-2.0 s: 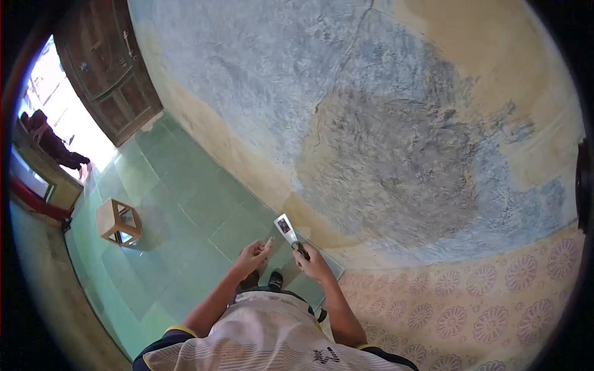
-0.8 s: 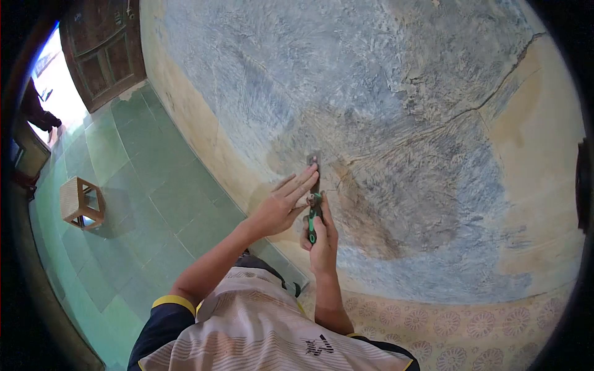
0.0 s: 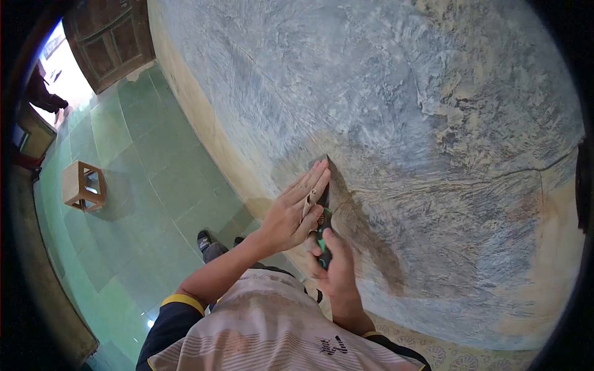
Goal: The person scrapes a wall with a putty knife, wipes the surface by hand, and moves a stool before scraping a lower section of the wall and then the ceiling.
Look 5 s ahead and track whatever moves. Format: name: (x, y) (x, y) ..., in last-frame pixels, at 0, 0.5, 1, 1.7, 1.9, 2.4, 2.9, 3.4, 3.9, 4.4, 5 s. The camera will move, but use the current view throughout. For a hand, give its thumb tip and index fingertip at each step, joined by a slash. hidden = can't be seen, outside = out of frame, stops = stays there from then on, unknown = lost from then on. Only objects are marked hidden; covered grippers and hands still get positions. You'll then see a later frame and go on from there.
putty knife with green and black handle: (324, 211) (338, 214) (335, 221) (334, 223) (331, 217) (330, 217) (333, 222) (328, 219) (335, 221) (337, 223) (334, 216)
small folded piece of sandpaper: (308, 202) (320, 207) (318, 212) (319, 215) (316, 202) (312, 200) (310, 210) (304, 203) (314, 204) (316, 214) (315, 204)
left hand: (320, 212)/(330, 174) (329, 213)/(338, 177) (330, 216)/(339, 179) (327, 213)/(337, 174) (324, 208)/(335, 171) (323, 206)/(329, 171) (319, 214)/(327, 186) (317, 209)/(325, 183) (326, 211)/(331, 179) (327, 220)/(337, 185) (327, 216)/(332, 182)
right hand: (328, 230)/(311, 231) (346, 231)/(330, 232) (340, 238)/(323, 241) (339, 233)/(324, 237) (337, 229)/(322, 233) (331, 226)/(319, 231) (338, 232)/(325, 236) (334, 229)/(321, 235) (340, 230)/(328, 234) (341, 233)/(329, 240) (336, 229)/(321, 232)

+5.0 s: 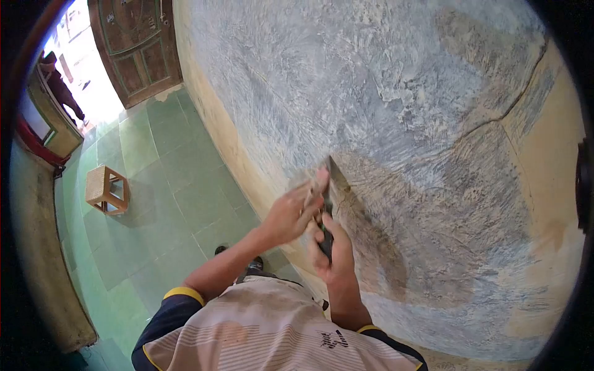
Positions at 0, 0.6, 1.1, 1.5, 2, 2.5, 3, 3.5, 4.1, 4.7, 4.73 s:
putty knife with green and black handle: (327, 204) (313, 167) (301, 169) (280, 138) (267, 134) (252, 100) (241, 88) (241, 94) (241, 89) (228, 76) (225, 76)
small folded piece of sandpaper: (311, 194) (296, 158) (289, 164) (269, 138) (254, 133) (239, 102) (233, 88) (232, 94) (231, 90) (222, 70) (220, 70)
left hand: (321, 204)/(326, 175) (308, 170)/(310, 139) (297, 168)/(301, 141) (274, 138)/(280, 118) (258, 137)/(272, 117) (246, 100)/(254, 82) (236, 89)/(244, 90) (233, 92)/(247, 82) (231, 89)/(241, 95) (226, 69)/(233, 76) (225, 69)/(231, 78)
right hand: (328, 215)/(316, 218) (317, 178)/(308, 185) (301, 174)/(287, 179) (285, 145)/(272, 150) (276, 136)/(258, 142) (265, 101)/(249, 109) (248, 85)/(234, 90) (254, 93)/(238, 91) (251, 92)/(234, 93) (235, 70)/(224, 77) (234, 71)/(222, 77)

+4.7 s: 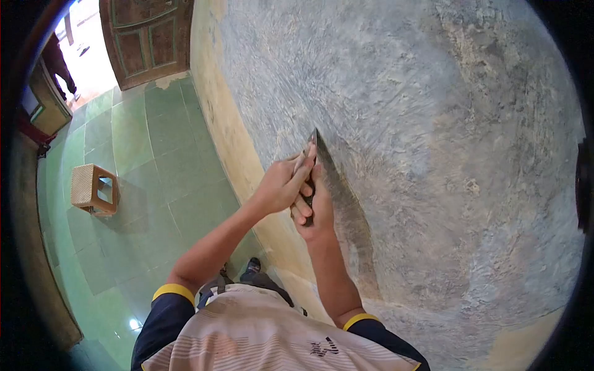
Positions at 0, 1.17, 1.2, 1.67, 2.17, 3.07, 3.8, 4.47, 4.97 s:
putty knife with green and black handle: (310, 177) (360, 232) (365, 238) (366, 211) (351, 201) (367, 267) (364, 243) (330, 268) (352, 243)
small folded piece of sandpaper: (301, 161) (346, 235) (351, 243) (355, 205) (340, 183) (349, 266) (345, 231) (325, 228) (340, 207)
left hand: (315, 172)/(313, 177) (356, 236)/(357, 208) (360, 238)/(363, 208) (367, 212)/(367, 189) (357, 194)/(349, 197) (358, 268)/(374, 244) (363, 235)/(363, 222) (337, 232)/(331, 232) (367, 208)/(357, 216)
right hand: (322, 172)/(309, 182) (370, 231)/(355, 239) (374, 232)/(360, 241) (373, 207)/(356, 203) (363, 191)/(351, 193) (376, 248)/(360, 263) (379, 221)/(366, 237) (328, 266)/(322, 258) (362, 247)/(342, 260)

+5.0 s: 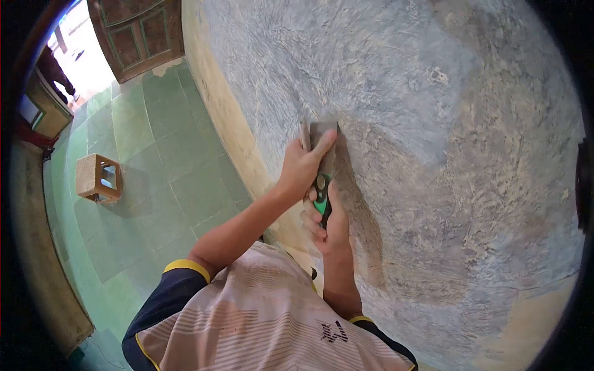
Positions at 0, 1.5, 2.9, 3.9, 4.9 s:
putty knife with green and black handle: (323, 176) (351, 199) (340, 124) (324, 41) (276, 51)
small folded piece of sandpaper: (304, 135) (341, 206) (319, 122) (298, 30) (261, 44)
left hand: (333, 132)/(328, 148) (344, 205)/(367, 171) (332, 124)/(346, 89) (313, 29)/(327, 14) (268, 36)/(273, 38)
right hand: (336, 182)/(313, 197) (359, 208)/(339, 210) (355, 143)/(327, 148) (343, 38)/(320, 44) (288, 47)/(265, 42)

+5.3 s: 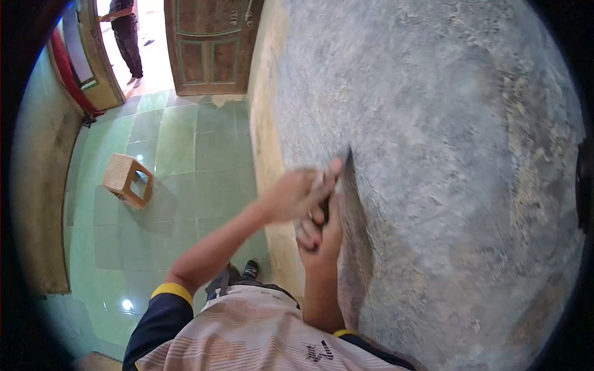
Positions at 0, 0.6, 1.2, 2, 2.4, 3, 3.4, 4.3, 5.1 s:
putty knife with green and black handle: (329, 197) (321, 123) (292, 121) (287, 101) (281, 97) (305, 121) (318, 137) (314, 129) (305, 123)
small folded piece of sandpaper: (318, 181) (310, 114) (287, 120) (282, 94) (281, 90) (292, 116) (304, 131) (304, 121) (302, 107)
left hand: (331, 184)/(322, 189) (318, 115)/(325, 101) (293, 114)/(296, 121) (289, 88)/(285, 109) (287, 84)/(285, 104) (298, 116)/(311, 109) (307, 136)/(331, 108) (315, 124)/(339, 104) (314, 111)/(337, 91)
right hand: (339, 196)/(320, 194) (332, 124)/(317, 116) (301, 120)/(282, 119) (298, 96)/(279, 102) (288, 91)/(275, 88) (318, 123)/(297, 126) (333, 150)/(312, 146) (332, 136)/(307, 133) (327, 130)/(298, 130)

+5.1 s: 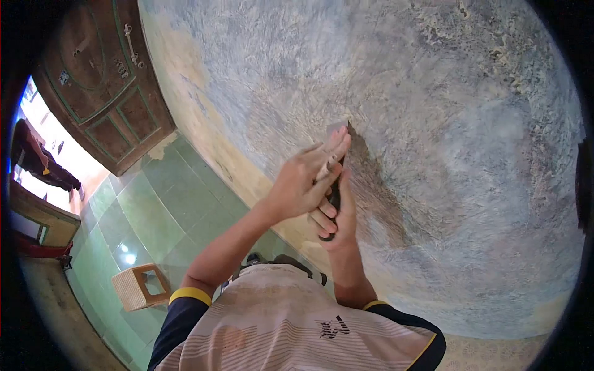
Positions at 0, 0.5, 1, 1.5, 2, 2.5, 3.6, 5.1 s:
putty knife with green and black handle: (335, 183) (322, 221) (337, 236) (333, 222) (347, 235) (359, 242) (356, 231) (310, 270)
small folded piece of sandpaper: (325, 170) (316, 209) (323, 242) (322, 216) (335, 232) (348, 242) (343, 230) (281, 272)
left hand: (338, 168)/(351, 136) (322, 211)/(329, 191) (333, 240)/(338, 224) (330, 219)/(329, 208) (343, 230)/(346, 212) (357, 239)/(357, 220) (353, 231)/(351, 215) (291, 270)/(296, 266)
right hand: (352, 172)/(330, 192) (332, 213)/(319, 226) (344, 233)/(333, 240) (339, 221)/(328, 232) (356, 232)/(348, 246) (367, 241)/(360, 254) (364, 229)/(359, 245) (304, 273)/(302, 273)

